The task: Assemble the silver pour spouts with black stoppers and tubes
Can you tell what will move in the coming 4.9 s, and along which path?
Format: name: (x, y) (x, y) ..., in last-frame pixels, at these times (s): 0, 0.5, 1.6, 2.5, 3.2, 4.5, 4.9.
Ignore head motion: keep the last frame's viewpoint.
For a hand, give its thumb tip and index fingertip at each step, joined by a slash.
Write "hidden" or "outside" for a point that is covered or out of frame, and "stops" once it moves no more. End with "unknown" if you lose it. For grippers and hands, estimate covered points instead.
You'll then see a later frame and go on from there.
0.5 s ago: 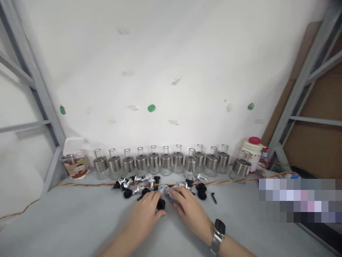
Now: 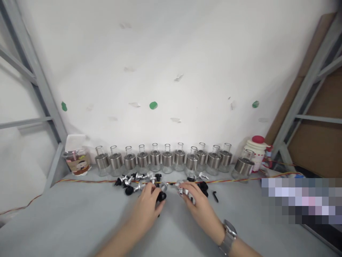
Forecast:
black round stopper: (161, 196) (170, 200) (166, 209) (170, 217) (171, 214) (175, 213) (169, 198)
silver pour spout: (183, 191) (185, 193) (172, 209) (174, 218) (175, 212) (179, 210) (174, 196)
left hand: (163, 200)/(164, 194) (175, 206)/(172, 191) (163, 201)/(167, 196) (169, 209)/(171, 219) (169, 207)/(171, 214) (173, 209)/(172, 211) (167, 203)/(171, 190)
right hand: (184, 194)/(178, 188) (188, 192)/(186, 191) (179, 214)/(175, 222) (180, 221)/(179, 232) (176, 201)/(177, 222) (177, 197)/(187, 217) (181, 193)/(180, 209)

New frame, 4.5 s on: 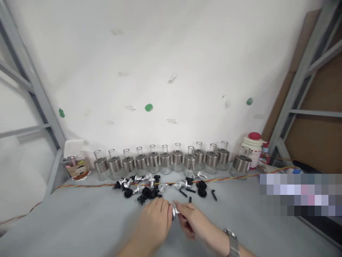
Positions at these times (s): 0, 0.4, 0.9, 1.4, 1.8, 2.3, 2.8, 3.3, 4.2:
black round stopper: (173, 213) (167, 198) (165, 202) (163, 206) (162, 209) (164, 215) hidden hidden (158, 205)
silver pour spout: (175, 210) (171, 196) (148, 179) (155, 189) (166, 203) (169, 209) (159, 199) (160, 204) (169, 204)
black plastic tube: (190, 200) (190, 200) (190, 200) (190, 200) (190, 200) (190, 200) (190, 200) (187, 200) (171, 206)
left hand: (171, 209)/(170, 211) (165, 203)/(169, 190) (151, 181)/(151, 180) (161, 189)/(158, 189) (171, 206)/(172, 205) (174, 211)/(176, 213) (167, 195)/(160, 206) (173, 204)/(164, 206) (169, 213)/(173, 201)
right hand: (174, 197)/(184, 217) (178, 193)/(177, 209) (160, 228)/(153, 222) (174, 211)/(170, 212) (176, 196)/(177, 187) (173, 203)/(175, 195) (186, 194)/(191, 195) (193, 203)/(188, 201) (179, 203)/(175, 191)

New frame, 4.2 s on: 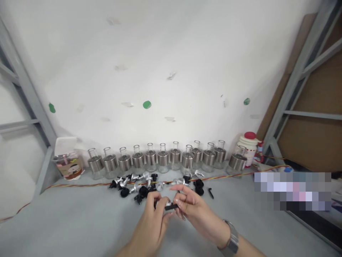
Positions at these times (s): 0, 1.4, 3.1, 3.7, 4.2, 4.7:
black round stopper: (156, 205) (153, 204) hidden (163, 230) hidden hidden
silver pour spout: (167, 203) (171, 207) (161, 211) (166, 221) hidden hidden
left hand: (167, 213)/(171, 200) (161, 210)/(168, 203) (160, 196)/(165, 196) (167, 201)/(167, 211) (143, 180)/(144, 179) (124, 176)/(117, 179)
right hand: (178, 202)/(173, 191) (177, 210)/(170, 202) (175, 216)/(166, 197) (176, 216)/(169, 206) (172, 216)/(168, 192) (172, 215)/(163, 202)

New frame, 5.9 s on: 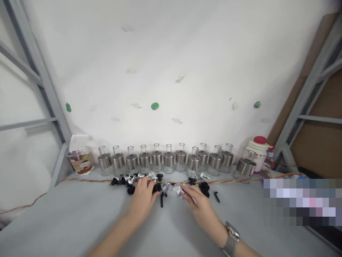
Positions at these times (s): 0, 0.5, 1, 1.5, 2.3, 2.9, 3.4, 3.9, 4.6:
black round stopper: (157, 188) (168, 196) (165, 205) (164, 206) (166, 212) (168, 215) (169, 218) (171, 203) (173, 205)
silver pour spout: (178, 191) (178, 196) (172, 206) (174, 206) (173, 214) (173, 215) (173, 218) (177, 204) (178, 202)
left hand: (158, 190)/(158, 185) (172, 199)/(167, 197) (163, 191)/(169, 207) (163, 192)/(167, 210) (164, 199)/(170, 209) (165, 203)/(172, 210) (166, 209)/(173, 213) (165, 194)/(166, 209) (170, 197)/(173, 207)
right hand: (185, 193)/(179, 185) (184, 198)/(178, 190) (179, 212)/(174, 209) (180, 209)/(176, 211) (182, 219)/(174, 218) (180, 217)/(175, 220) (178, 221)/(175, 228) (178, 204)/(179, 211) (181, 198)/(171, 199)

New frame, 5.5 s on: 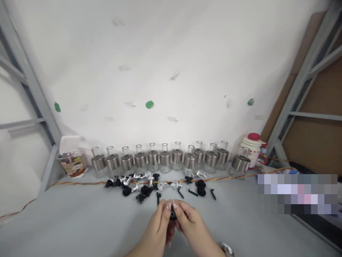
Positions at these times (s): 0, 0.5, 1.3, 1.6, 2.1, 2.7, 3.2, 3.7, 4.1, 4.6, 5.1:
black round stopper: (173, 213) hidden hidden hidden hidden hidden hidden (160, 209) (159, 208) (159, 208) hidden
silver pour spout: hidden hidden hidden hidden hidden hidden (151, 190) (161, 199) (161, 199) (161, 199) (174, 207)
right hand: (172, 202)/(165, 209) (176, 197)/(169, 188) (175, 201)/(174, 188) (174, 200)/(174, 184) (175, 199)/(173, 185) outside/(155, 255) (170, 224)/(172, 215) (177, 190)/(179, 198) (182, 192)/(179, 189) (181, 190)/(177, 190) (178, 189)/(173, 185)

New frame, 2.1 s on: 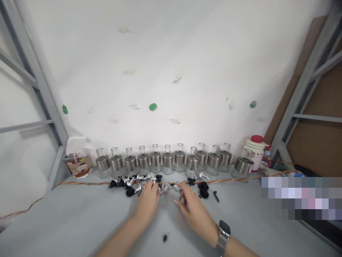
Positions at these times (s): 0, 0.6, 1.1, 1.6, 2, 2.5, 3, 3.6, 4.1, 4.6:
black round stopper: hidden hidden hidden (163, 210) (162, 209) (163, 209) hidden hidden (175, 225) (163, 208)
silver pour spout: hidden hidden (154, 191) (165, 201) (164, 200) (164, 200) (178, 208) (177, 213) (178, 217) (165, 200)
left hand: (158, 189)/(160, 191) (158, 184)/(158, 183) (160, 188)/(161, 192) (171, 203)/(168, 198) (171, 203)/(167, 201) (171, 202)/(167, 202) (177, 207)/(180, 214) (178, 207)/(182, 220) (176, 206)/(180, 216) (167, 191)/(170, 200)
right hand: (178, 200)/(176, 186) outside/(158, 256) (173, 225)/(175, 216) (180, 191)/(182, 199) (185, 193)/(182, 191) (184, 191)/(180, 191) (182, 191)/(176, 187) (180, 201)/(173, 192) (183, 198)/(170, 199) (186, 193)/(189, 190)

